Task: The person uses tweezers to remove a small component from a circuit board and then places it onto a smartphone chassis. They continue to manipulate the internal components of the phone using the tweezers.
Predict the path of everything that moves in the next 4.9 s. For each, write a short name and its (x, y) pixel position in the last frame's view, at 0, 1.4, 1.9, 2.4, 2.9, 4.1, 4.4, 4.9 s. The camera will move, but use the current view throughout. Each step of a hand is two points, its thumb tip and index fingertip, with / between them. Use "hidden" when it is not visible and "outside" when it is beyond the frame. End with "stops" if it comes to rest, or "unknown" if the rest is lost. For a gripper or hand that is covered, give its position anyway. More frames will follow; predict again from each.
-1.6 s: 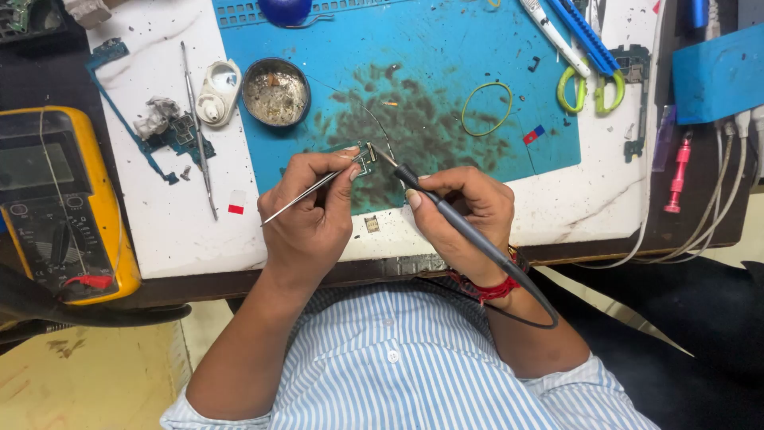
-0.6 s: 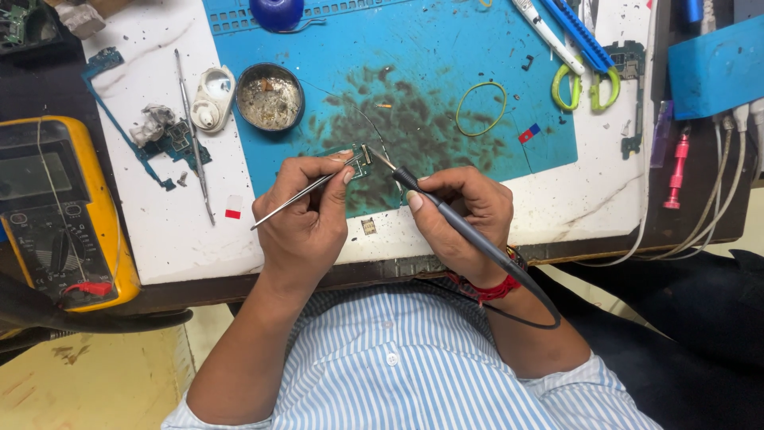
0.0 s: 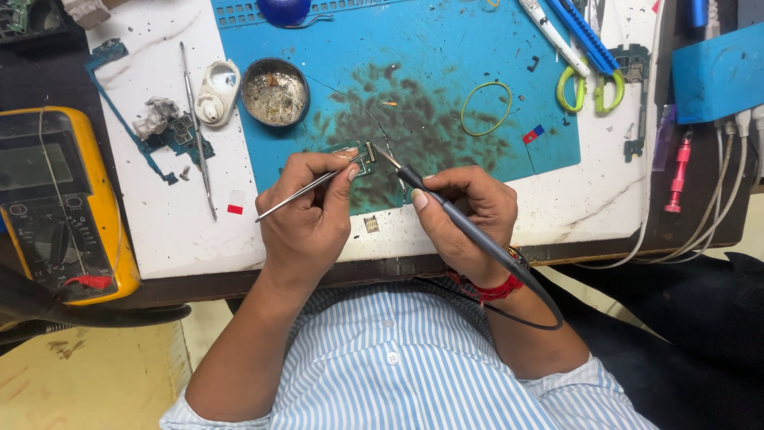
soldering iron: (458, 221) (241, 183) hidden hidden hidden hidden hidden hidden
metal tweezers: (301, 192) (155, 400) outside (201, 409) (260, 309) (451, 190) stops
green circuit board: (355, 160) (329, 169) (329, 169) (329, 169) (329, 169) (356, 175) stops
left hand: (351, 166)/(341, 162) (205, 365)/(185, 348) outside/(154, 424) (249, 384)/(236, 362) (319, 280)/(301, 229) (350, 193)/(334, 153) (348, 189)/(335, 152) (347, 187)/(337, 153)
right hand: (422, 197)/(430, 183) (192, 175)/(186, 154) (79, 24)/(113, 34) unknown

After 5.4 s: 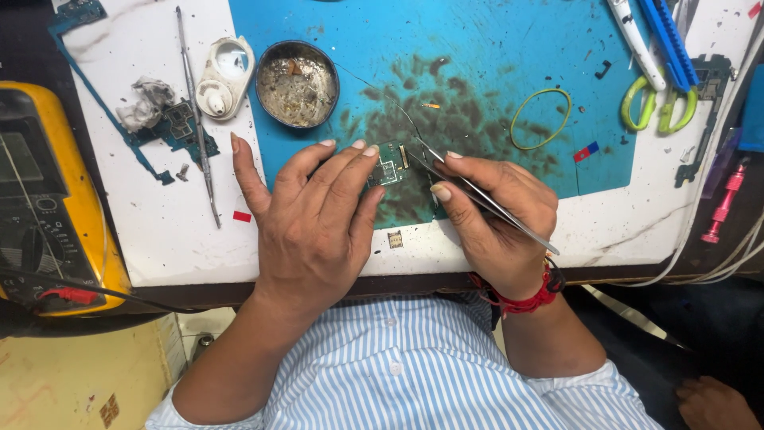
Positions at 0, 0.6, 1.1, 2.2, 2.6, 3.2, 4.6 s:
metal tweezers: (488, 202) (482, 200) (495, 206) (489, 214) (501, 272) outside (617, 300)
green circuit board: (383, 166) (383, 166) (381, 166) (361, 167) (354, 167) (320, 134) (294, 157)
left hand: (378, 189)/(372, 153) (378, 191)/(373, 154) (377, 196)/(368, 154) (371, 206)/(356, 162) (364, 202)/(344, 158) (328, 175)/(307, 142) outside
right hand: (436, 185)/(450, 157) (434, 184)/(448, 154) (448, 186)/(453, 166) (438, 196)/(446, 175) (457, 247)/(463, 216) outside (652, 281)/(599, 279)

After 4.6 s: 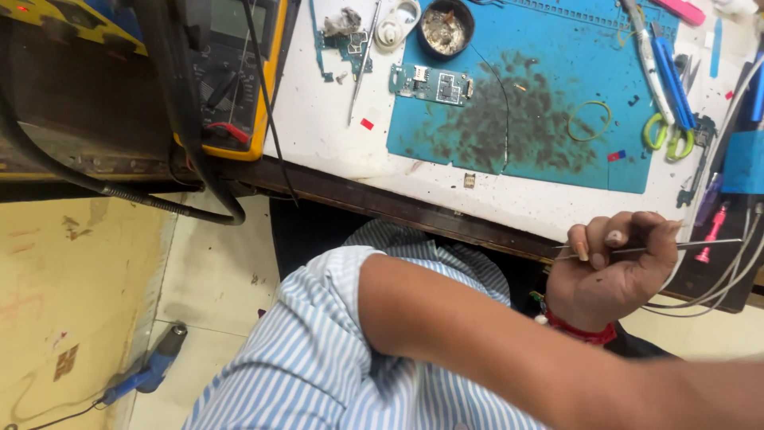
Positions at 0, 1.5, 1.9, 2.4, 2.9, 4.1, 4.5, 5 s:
metal tweezers: (651, 248) (609, 183) (633, 186) (662, 190) (654, 193) (531, 135) (519, 123) (546, 110)
opened smartphone: hidden (551, 141) (545, 134) (545, 134) (545, 134) (527, 143) stops
left hand: (759, 428)/outside (434, 151)/(453, 99) (440, 150)/(456, 114) (448, 149)/(455, 115) (494, 180)/(486, 95) (487, 177)/(486, 88) (487, 178)/(487, 92) (488, 177)/(485, 95)
right hand: (680, 233)/(638, 230) (604, 152)/(607, 132) (620, 159)/(624, 149) (634, 156)/(640, 149) (629, 157)/(638, 150) (514, 139)/(517, 123) (514, 137)/(517, 122) (525, 136)/(526, 129)

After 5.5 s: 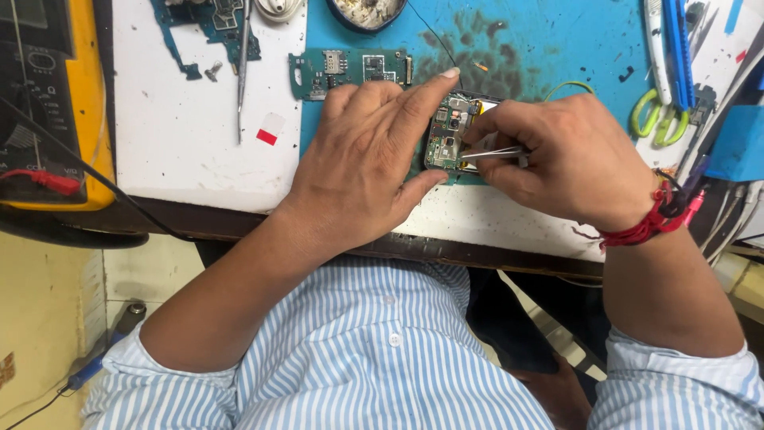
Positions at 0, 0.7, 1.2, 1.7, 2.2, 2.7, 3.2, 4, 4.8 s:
metal tweezers: (492, 154) (487, 134) (481, 172) (474, 131) (560, 143) (520, 197) (515, 112) (513, 132) (508, 117)
opened smartphone: (495, 139) (496, 141) (493, 139) (494, 147) (516, 124) (472, 138) (472, 136) stops
left hand: (446, 180)/(447, 72) (447, 176)/(451, 78) (443, 178)/(448, 81) (444, 178)/(448, 83) (430, 139)/(428, 132) (442, 163)/(437, 111) (449, 175)/(445, 118) stops
right hand: (482, 163)/(476, 140) (480, 154)/(485, 128) (485, 171)/(474, 146) (484, 152)/(474, 120) (517, 192)/(562, 110) (488, 181)/(504, 167) (498, 116)/(513, 105) (493, 126)/(503, 107) (486, 112)/(498, 103)

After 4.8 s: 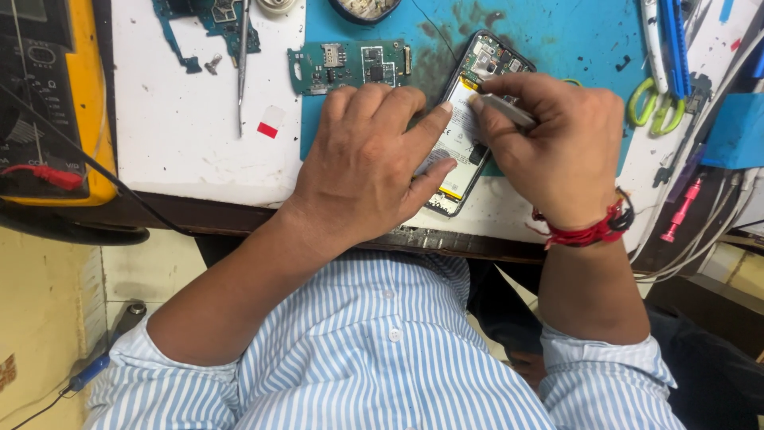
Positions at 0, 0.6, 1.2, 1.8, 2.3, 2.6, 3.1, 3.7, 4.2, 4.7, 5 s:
metal tweezers: (506, 109) (497, 101) (488, 140) (678, 127) (611, 114) (591, 135) (557, 146) (612, 160) (623, 200) (616, 194) (599, 183)
opened smartphone: (470, 123) (468, 123) (469, 122) (480, 125) (483, 123) (483, 125) (480, 127) (465, 111) (461, 117) (444, 118) (435, 118)
left hand: (448, 166)/(441, 108) (448, 165)/(441, 106) (447, 165)/(441, 107) (481, 221)/(492, 83) (484, 221)/(483, 97) (483, 220)/(481, 101) (483, 221)/(480, 102) (428, 170)/(461, 107) (441, 167)/(466, 91) (430, 168)/(448, 93) (423, 167)/(438, 97)
right hand: (485, 104)/(496, 96) (480, 100)/(495, 90) (473, 115)/(479, 91) (691, 108)/(626, 91) (582, 97)/(593, 79) (565, 110)/(578, 96) (539, 128)/(555, 105) (590, 145)/(606, 134) (574, 173)/(592, 161) (552, 172)/(571, 158) (535, 167)/(548, 147)

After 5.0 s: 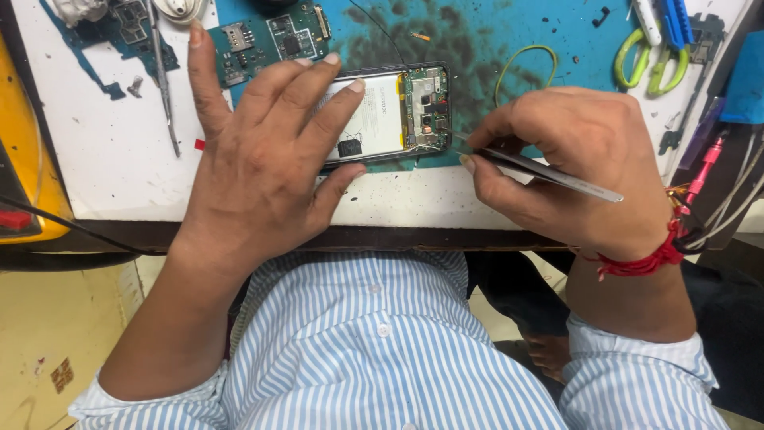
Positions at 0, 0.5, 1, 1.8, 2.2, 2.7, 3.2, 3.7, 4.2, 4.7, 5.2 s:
metal tweezers: (541, 171) hidden hidden (736, 171) (611, 175) (656, 186) (731, 239) outside outside outside outside
opened smartphone: (358, 117) (345, 109) (338, 110) (341, 116) (348, 121) (347, 115) stops
left hand: (358, 170)/(354, 94) (375, 152)/(360, 61) (357, 162)/(325, 52) (384, 155)/(404, 129) (387, 151)/(416, 126) (392, 152)/(406, 130) (391, 151)/(404, 135) (397, 146)/(410, 132) stops
right hand: (471, 158)/(480, 136) (489, 158)/(508, 132) (602, 120)/(638, 91) (666, 150)/(704, 119) (564, 153)/(585, 128) (617, 170)/(659, 120) unknown

